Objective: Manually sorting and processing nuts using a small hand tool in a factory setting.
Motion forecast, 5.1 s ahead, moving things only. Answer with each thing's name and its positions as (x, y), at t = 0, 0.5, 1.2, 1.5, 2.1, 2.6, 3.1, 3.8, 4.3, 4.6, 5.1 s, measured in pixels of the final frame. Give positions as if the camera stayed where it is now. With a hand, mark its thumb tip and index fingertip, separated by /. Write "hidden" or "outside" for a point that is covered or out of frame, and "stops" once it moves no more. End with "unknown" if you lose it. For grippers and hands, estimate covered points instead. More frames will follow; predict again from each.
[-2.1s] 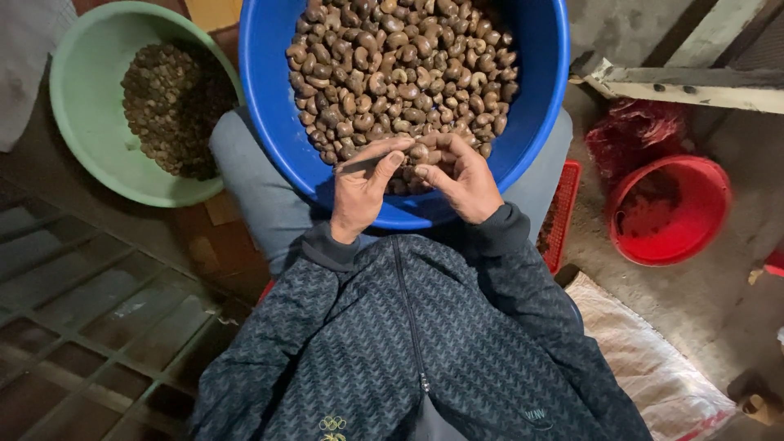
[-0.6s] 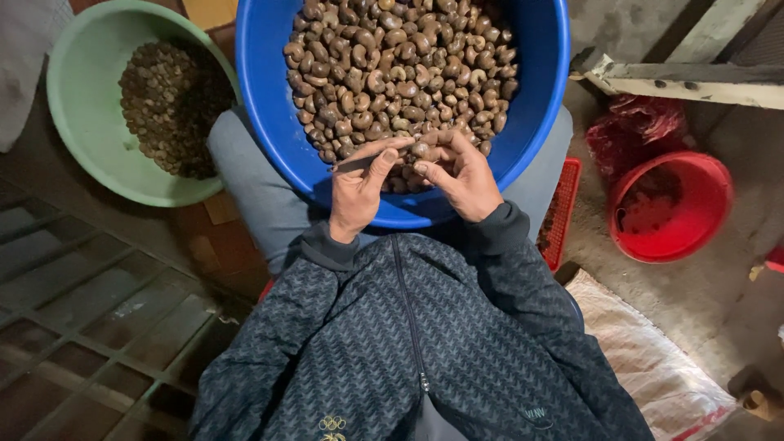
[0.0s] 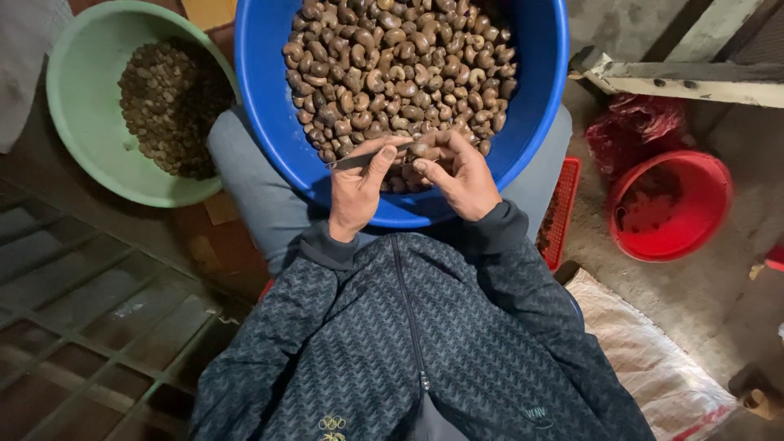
brown cashew nut: (418, 149) (417, 150) (419, 149) (419, 149) (421, 147) (421, 147) (424, 146) (422, 148) (455, 140) (607, 160) hidden
right hand: (419, 162)/(421, 143) (421, 161)/(421, 142) (420, 161)/(422, 144) (420, 160)/(421, 143) (419, 155)/(421, 140) (419, 159)/(421, 143) (423, 157)/(420, 133) (423, 158)/(419, 132) (451, 151)/(460, 124) (602, 163)/(620, 150) (580, 206)/(600, 197)

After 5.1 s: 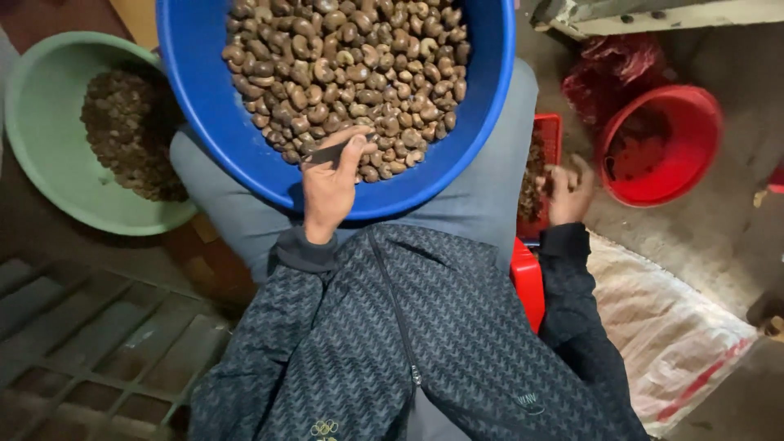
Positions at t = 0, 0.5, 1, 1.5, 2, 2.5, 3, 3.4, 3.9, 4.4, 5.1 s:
small flat dark knife: (334, 151) (333, 147) (326, 149) (321, 161) (330, 164) (322, 159) (319, 164) (325, 165) (324, 168) (326, 167) (356, 154)
brown cashew nut: hidden hidden hidden (368, 131) (376, 141) (372, 136) (375, 134) (372, 135) (373, 134) (391, 129) hidden
left hand: (357, 138)/(369, 128) (351, 137)/(361, 126) (342, 136)/(350, 119) (342, 141)/(354, 120) (357, 145)/(372, 132) (350, 140)/(363, 124) (350, 147)/(364, 129) (350, 146)/(360, 128) (354, 149)/(362, 129) (363, 149)/(370, 134) (377, 142)/(388, 135)
right hand: (557, 170)/(576, 158) (396, 130)/(387, 116) (395, 141)/(386, 125) (378, 142)/(371, 113) (375, 150)/(374, 115) (373, 154)/(371, 121) (379, 150)/(375, 121) (386, 145)/(372, 119) (384, 146)/(363, 127) (397, 140)/(378, 121) (576, 271)/(580, 274)

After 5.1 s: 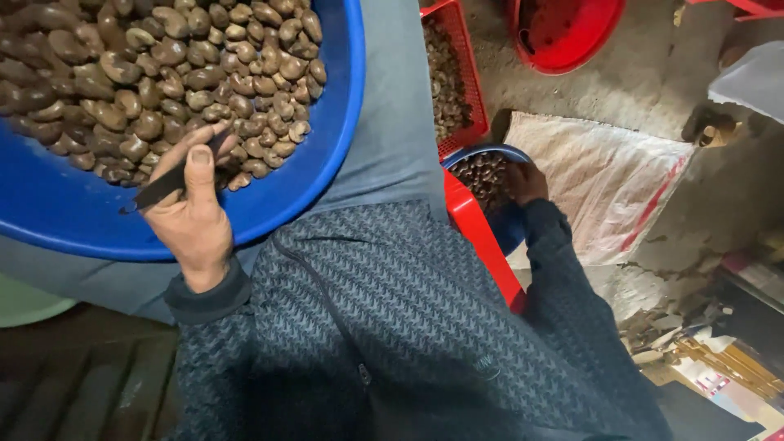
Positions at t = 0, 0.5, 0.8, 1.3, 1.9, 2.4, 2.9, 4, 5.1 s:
small flat dark knife: (179, 174) (140, 192) (133, 194) (150, 184) (128, 162) (139, 165) (128, 193) (162, 162) (175, 164)
left hand: (199, 147)/(211, 128) (168, 159)/(176, 146) (148, 166)/(149, 144) (171, 151)/(175, 131) (125, 139)/(152, 111) (153, 151)/(164, 119) (141, 164)/(146, 122) (175, 149)/(201, 146) (183, 150)/(205, 145)
right hand: (504, 165)/(510, 165) (446, 65)/(441, 41) (211, 92)/(204, 85) (233, 124)/(225, 90) (209, 125)/(204, 103) (221, 134)/(214, 114) (212, 132)/(182, 86) (408, 53)/(422, 21) (405, 44)/(403, 29)

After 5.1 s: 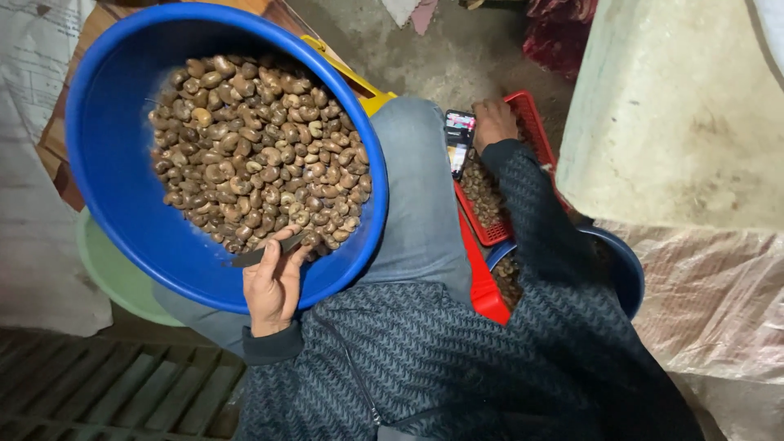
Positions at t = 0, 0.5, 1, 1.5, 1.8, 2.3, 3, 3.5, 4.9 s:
small flat dark knife: (266, 251) (262, 249) (213, 277) (209, 285) (213, 289) (214, 289) (230, 275) (246, 258) (246, 250)
brown cashew nut: hidden hidden (258, 250) (251, 248) (256, 244) (261, 248) (420, 199) hidden hidden
left hand: (271, 241)/(287, 235) (264, 243)/(282, 231) (214, 265)/(227, 247) (231, 263)/(238, 248) (235, 269)/(244, 252) (224, 273)/(237, 253) (250, 256)/(260, 244) (258, 241)/(270, 229) (258, 240)/(266, 226)
right hand: (477, 120)/(475, 107) (484, 87)/(486, 63) (265, 264)/(251, 233) (265, 253)/(262, 229) (273, 250)/(264, 222) (278, 252)/(272, 224) (417, 205)/(430, 178) (546, 242)/(557, 231) (461, 98)/(454, 85)

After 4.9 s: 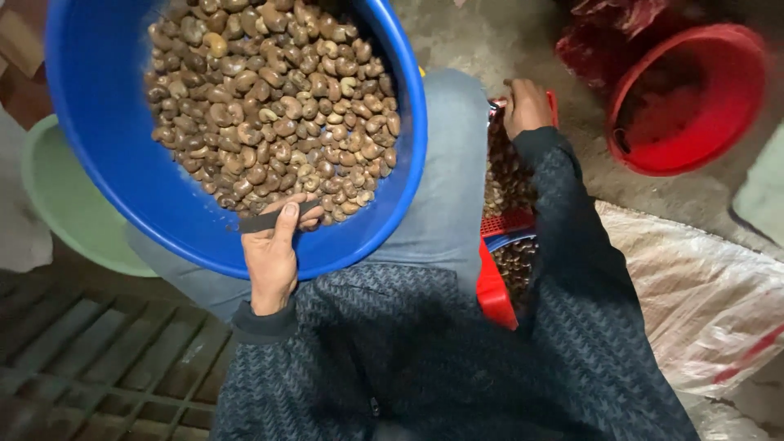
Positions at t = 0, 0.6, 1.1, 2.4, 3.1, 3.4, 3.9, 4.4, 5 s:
small flat dark knife: (277, 217) (267, 223) (259, 231) (245, 245) (242, 238) (239, 237) (245, 240) (247, 242) (251, 255)
left hand: (294, 208)/(301, 194) (275, 216)/(290, 198) (273, 223)/(286, 205) (255, 232)/(268, 209) (248, 229)/(260, 204) (247, 229)/(259, 203) (252, 227)/(264, 203) (253, 228)/(267, 205) (264, 235)/(277, 215)
right hand: (510, 98)/(507, 84) (324, 172)/(307, 133) (316, 130)/(303, 111) (296, 200)/(297, 182) (292, 212)/(289, 195) (294, 213)/(293, 195) (294, 215)/(289, 194) (297, 213)/(292, 192) (305, 211)/(297, 188)

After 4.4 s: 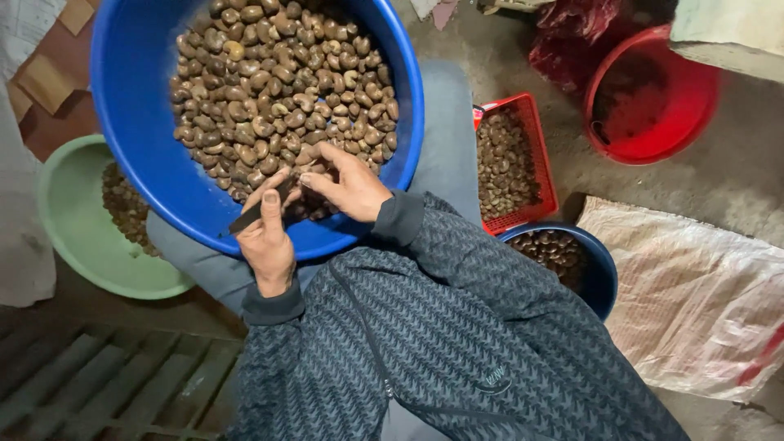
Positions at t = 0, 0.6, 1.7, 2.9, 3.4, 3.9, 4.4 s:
small flat dark knife: (261, 206) (265, 216) (264, 218) (268, 220) (266, 219) (263, 209) (275, 199)
brown cashew nut: (300, 172) (303, 175) (303, 180) (308, 179) (309, 181) (317, 178) (551, 163)
left hand: (267, 191)/(278, 173) (276, 196)/(288, 180) (277, 198)/(289, 181) (283, 197)/(294, 181) (280, 200)/(292, 183) (272, 192)/(284, 179) (279, 186)/(293, 176)
right hand: (306, 180)/(301, 163) (313, 180)/(305, 161) (308, 191)/(304, 166) (313, 188)/(305, 165) (311, 188)/(313, 169) (310, 187)/(317, 165) (529, 155)/(544, 148)

